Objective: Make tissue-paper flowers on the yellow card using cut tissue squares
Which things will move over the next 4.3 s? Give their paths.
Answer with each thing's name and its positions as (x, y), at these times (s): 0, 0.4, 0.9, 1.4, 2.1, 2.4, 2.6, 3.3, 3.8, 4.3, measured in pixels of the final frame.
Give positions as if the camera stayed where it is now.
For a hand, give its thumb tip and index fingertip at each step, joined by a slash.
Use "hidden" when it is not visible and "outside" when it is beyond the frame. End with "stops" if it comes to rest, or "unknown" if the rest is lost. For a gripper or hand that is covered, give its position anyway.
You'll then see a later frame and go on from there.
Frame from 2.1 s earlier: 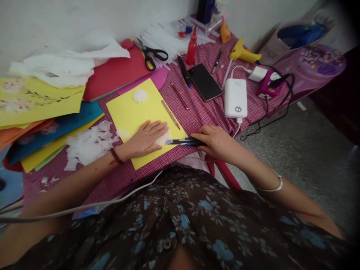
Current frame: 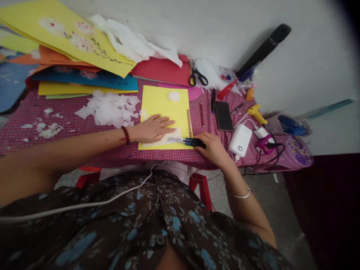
blue and black utility knife: (192, 142) (189, 143) (193, 147) (187, 142) (186, 149) (187, 147) (184, 145) (179, 147) (177, 146) (182, 145)
left hand: (163, 136)/(175, 131) (164, 136)/(175, 131) (164, 136)/(175, 131) (165, 136)/(175, 131) (167, 132)/(176, 123) stops
right hand: (196, 146)/(192, 139) (192, 148)/(189, 141) (197, 151)/(194, 144) (190, 146)/(185, 138) (192, 153)/(188, 145) (191, 151)/(187, 143) (188, 148)/(184, 142) (183, 151)/(177, 145) (181, 149)/(176, 142) (185, 148)/(180, 142)

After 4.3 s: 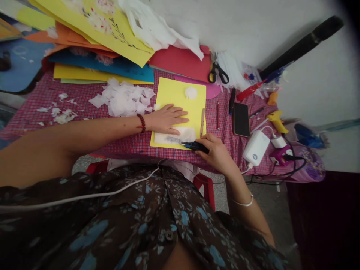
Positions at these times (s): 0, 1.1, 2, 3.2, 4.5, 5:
blue and black utility knife: (194, 146) (185, 151) (176, 146) (213, 137) (218, 145) (218, 145)
wide white tissue sheet: (175, 136) (175, 136) (174, 135) (183, 131) (173, 98) (173, 98)
narrow white tissue strip: hidden hidden hidden (186, 138) (181, 132) (177, 137)
left hand: (180, 135)/(189, 122) (180, 134)/(189, 121) (179, 133)/(189, 122) (180, 138)/(183, 134) (174, 138)/(173, 139) (169, 144)/(171, 139)
right hand: (198, 150)/(193, 143) (187, 155)/(182, 145) (181, 151)/(175, 143) (209, 143)/(210, 132) (183, 145)/(181, 134) (189, 142)/(183, 142)

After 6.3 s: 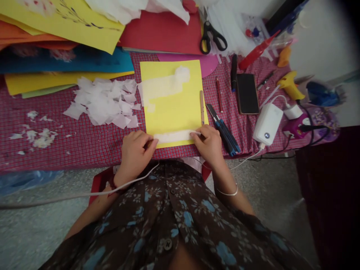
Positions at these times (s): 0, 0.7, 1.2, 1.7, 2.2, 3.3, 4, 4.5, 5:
blue and black utility knife: (223, 131) (223, 131) (223, 131) (223, 131) (223, 131) (227, 140) (223, 140) (216, 134) (213, 135)
narrow white tissue strip: (175, 137) (174, 136) (175, 136) (176, 135) (179, 136) (187, 134) (185, 134) stops
left hand: (156, 140)/(152, 145) (155, 139)/(151, 146) (155, 139)/(151, 146) (156, 144)/(172, 138) (162, 142)/(172, 139) (186, 133)/(185, 132) (186, 130)/(185, 130) (186, 132)/(193, 132) (187, 132)/(192, 131)
right hand: (193, 133)/(194, 138) (196, 134)/(197, 139) (197, 133)/(198, 136) (200, 132)/(198, 129) (188, 156)/(183, 142) (238, 150)/(230, 136) (234, 146)/(222, 135) (230, 138)/(217, 130) (228, 138)/(214, 130)

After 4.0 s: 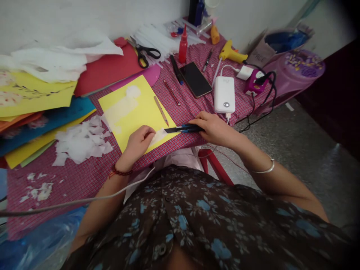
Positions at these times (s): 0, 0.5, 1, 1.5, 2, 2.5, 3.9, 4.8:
blue and black utility knife: (188, 128) (181, 127) (179, 128) (180, 129) (180, 129) (179, 129) (176, 133) (180, 140)
narrow white tissue strip: (155, 139) (153, 141) (154, 139) (158, 138) (147, 145) (146, 145) (145, 142) (144, 142)
left hand: (153, 135)/(155, 135) (153, 136)/(162, 134) (154, 136)/(161, 133) (161, 153)/(161, 136) (157, 133)/(152, 134) (156, 134)/(153, 134) (154, 134)/(153, 135) (153, 135)/(153, 135)
right hand: (201, 129)/(187, 125) (194, 124)/(182, 123) (192, 124)/(179, 124) (195, 124)/(181, 124) (194, 125)/(180, 124) (193, 126)/(179, 125) (189, 131)/(176, 127) (193, 143)/(181, 136)

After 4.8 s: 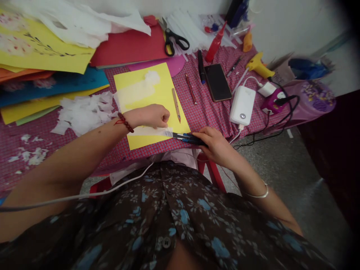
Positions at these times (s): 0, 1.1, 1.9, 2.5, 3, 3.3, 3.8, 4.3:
blue and black utility knife: (188, 138) (190, 143) (187, 138) (186, 145) (186, 146) (186, 143) (184, 139) (179, 138)
left hand: (163, 126)/(162, 127) (171, 130)/(165, 126) (171, 130)/(165, 126) (170, 129)/(165, 126) (159, 129)/(155, 125) stops
right hand: (201, 144)/(191, 135) (201, 151)/(191, 140) (196, 145)/(186, 135) (195, 155)/(187, 143) (195, 153)/(187, 143) (194, 151)/(185, 140) (193, 146)/(182, 136) (187, 145)/(178, 135)

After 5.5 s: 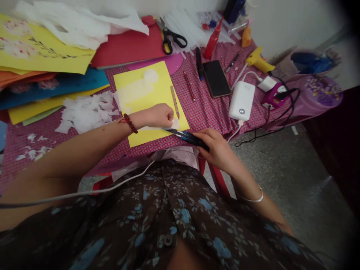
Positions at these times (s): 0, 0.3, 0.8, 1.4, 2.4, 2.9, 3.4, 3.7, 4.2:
blue and black utility knife: (191, 138) (201, 131) (200, 130) (194, 127) (196, 133) stops
narrow white tissue strip: (161, 127) (168, 122) stops
left hand: (168, 125)/(168, 126) (178, 119)/(179, 120) (161, 120)/(161, 121) (164, 118)/(162, 120) (173, 118)/(164, 121) (159, 119)/(156, 117) stops
right hand: (198, 146)/(190, 135) (210, 137)/(201, 128) (209, 136)/(200, 127) (202, 132)/(193, 124) (203, 140)/(194, 130) (203, 138)/(195, 129) (202, 135)/(192, 126) (201, 136)/(191, 127) (204, 137)/(194, 129)

